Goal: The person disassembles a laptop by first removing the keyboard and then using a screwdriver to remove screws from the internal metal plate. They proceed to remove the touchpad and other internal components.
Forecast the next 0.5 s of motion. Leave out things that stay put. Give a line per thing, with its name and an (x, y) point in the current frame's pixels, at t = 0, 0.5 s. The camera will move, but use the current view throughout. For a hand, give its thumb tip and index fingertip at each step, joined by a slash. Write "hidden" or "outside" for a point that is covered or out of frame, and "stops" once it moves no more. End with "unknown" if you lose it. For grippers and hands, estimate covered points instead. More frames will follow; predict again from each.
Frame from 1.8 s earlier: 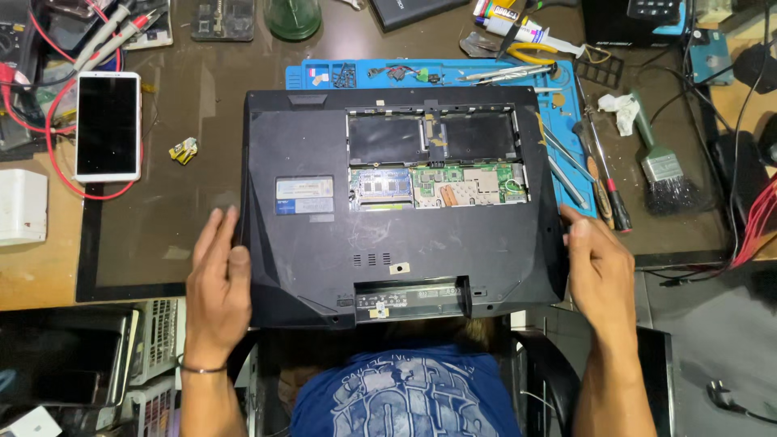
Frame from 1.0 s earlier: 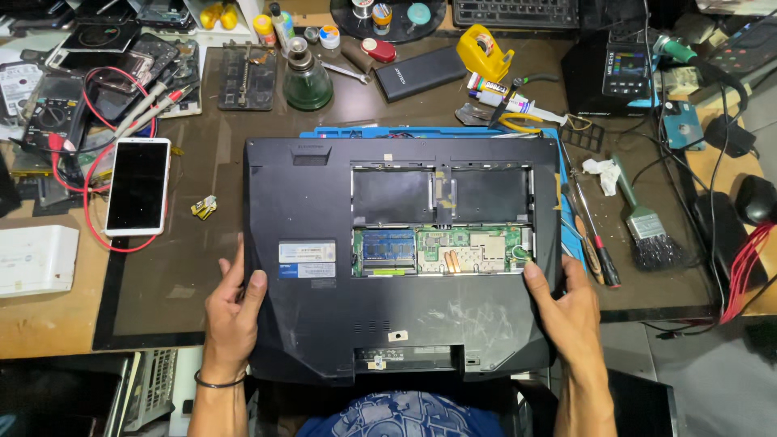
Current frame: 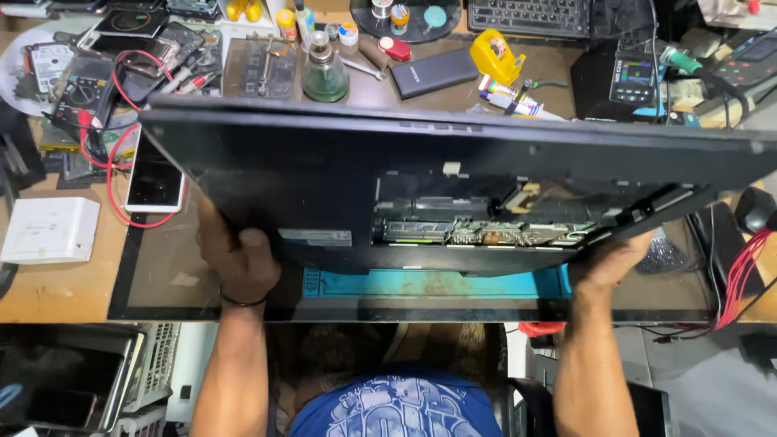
black ASUS laptop: (425, 194) (428, 223)
left hand: (247, 237)/(208, 175) (223, 217)/(201, 137)
right hand: (620, 248)/(655, 189) (683, 190)/(666, 186)

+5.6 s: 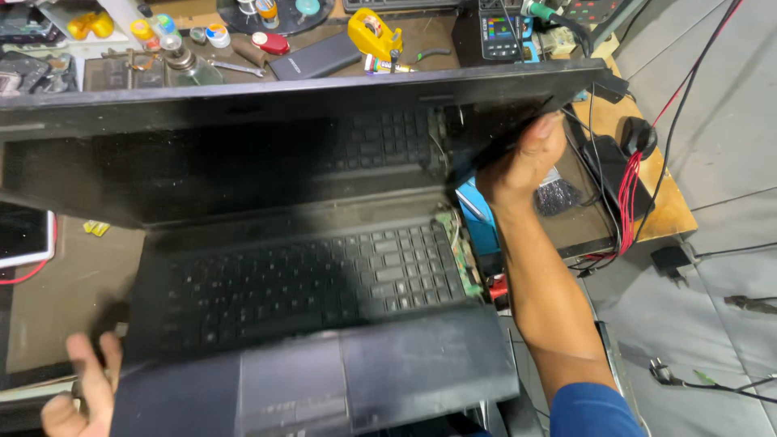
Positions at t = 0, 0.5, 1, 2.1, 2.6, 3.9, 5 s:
black ASUS laptop: (310, 231) (321, 249) (322, 254) (312, 224) (304, 218) (310, 215) (312, 215)
laptop keyboard: (322, 285) (320, 286) (318, 284) (317, 276) (308, 275) (314, 279) (309, 283)
right hand: (554, 132)/(518, 102) (552, 180)/(494, 164) (529, 182)/(489, 174) (503, 61)/(467, 93) (487, 42)/(468, 100) (458, 245)/(446, 237) (432, 241)/(439, 239)

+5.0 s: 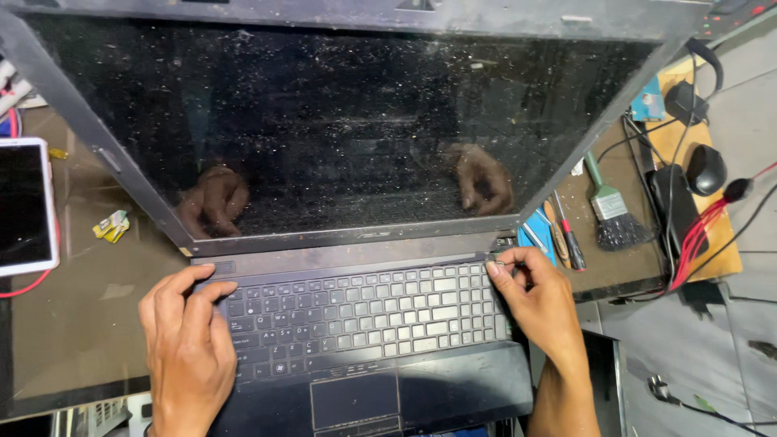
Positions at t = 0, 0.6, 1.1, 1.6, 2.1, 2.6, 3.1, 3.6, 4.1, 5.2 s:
laptop keyboard: (364, 319) (384, 317) (386, 315) (383, 314) (383, 312) (379, 313) (394, 389) (395, 395) (400, 392) (398, 378)
left hand: (204, 315)/(232, 293) (261, 325)/(284, 280) (294, 309)/(330, 280) (279, 298)/(281, 298) (270, 297)/(279, 294) (268, 331)/(268, 307) (264, 435)/(270, 435) outside (266, 427)/(265, 426) (255, 434)/(273, 412)
right hand: (495, 276)/(501, 271) (491, 277)/(490, 275) (498, 279)/(496, 274) (505, 278)/(503, 269) (512, 273)/(516, 259) (520, 281)/(529, 268) (561, 406)/(532, 366) (416, 310)/(380, 316) (391, 325)/(336, 333) (595, 221)/(590, 216)

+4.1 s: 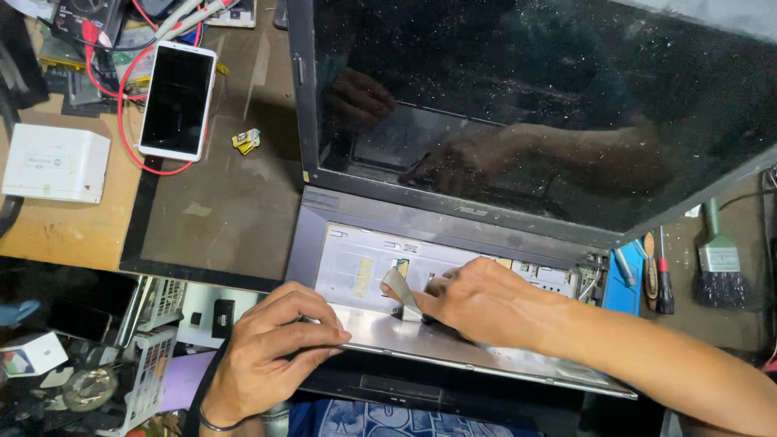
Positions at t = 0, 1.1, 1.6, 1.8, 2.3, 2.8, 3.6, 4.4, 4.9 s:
laptop keyboard: (474, 357) (459, 351) (460, 352) (457, 357) (451, 351) (464, 347) (459, 349) (444, 347) (440, 349)
metal tweezers: hidden hidden hidden hidden (659, 284) (543, 266) (598, 307) (593, 327) (588, 326)
left hand: (345, 345)/(346, 343) (327, 351)/(344, 339) (337, 356)/(339, 337) (337, 354)/(338, 341) (324, 336)/(340, 333) (328, 344)/(356, 330) (322, 337)/(357, 331) (351, 334)/(351, 324) (352, 334)/(348, 321)
right hand: (457, 304)/(404, 294) (703, 266)/(697, 261) (647, 245)/(654, 238) unknown

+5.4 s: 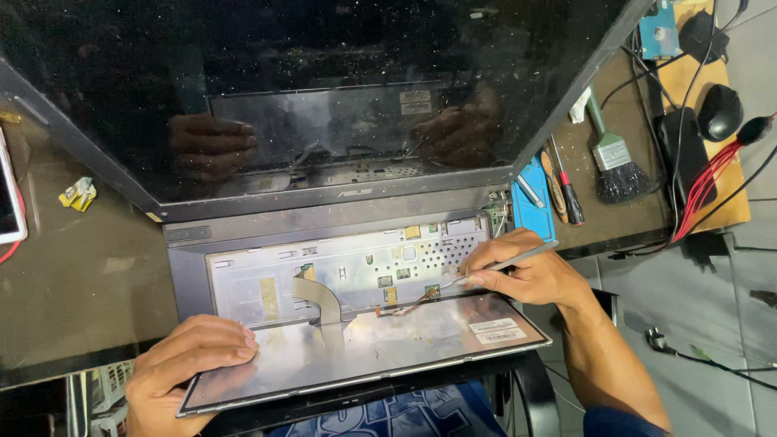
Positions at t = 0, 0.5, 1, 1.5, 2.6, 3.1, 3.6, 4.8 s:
laptop keyboard: (362, 352) (362, 353) (362, 353) (362, 353) (362, 354) (372, 348) (374, 346) (375, 342)
metal tweezers: (500, 265) (497, 279) (499, 269) (498, 270) (479, 261) (476, 258) (499, 238) (355, 243)
left hand: (260, 376)/(251, 364) (258, 376)/(251, 364) (257, 376)/(249, 365) (258, 377)/(250, 364) (257, 379)/(249, 367) (259, 375)/(252, 366) (252, 382)/(251, 371) (230, 396)/(277, 351)
right hand: (472, 285)/(468, 287) (464, 298)/(466, 293) (470, 290)/(468, 291) (468, 288)/(467, 291) (459, 285)/(454, 279) (453, 286)/(453, 282) (467, 268)/(460, 263) (327, 282)/(323, 271)

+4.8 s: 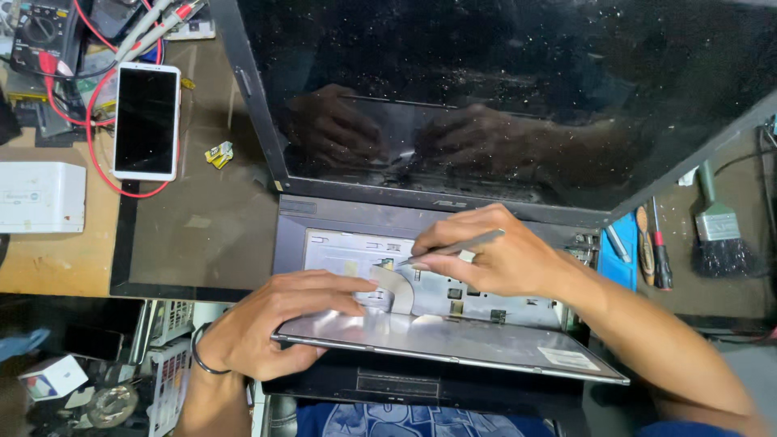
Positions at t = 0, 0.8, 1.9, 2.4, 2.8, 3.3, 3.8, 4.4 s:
metal tweezers: (452, 248) (458, 261) (457, 265) (454, 282) (449, 286) (453, 292) (459, 278) (454, 227)
right hand: (420, 276)/(415, 266) (427, 275)/(423, 268) (423, 276)/(415, 273) (418, 300)/(415, 294) (413, 297)/(417, 297) (410, 301)/(417, 304) (417, 289)/(425, 294) (417, 243)/(416, 261)

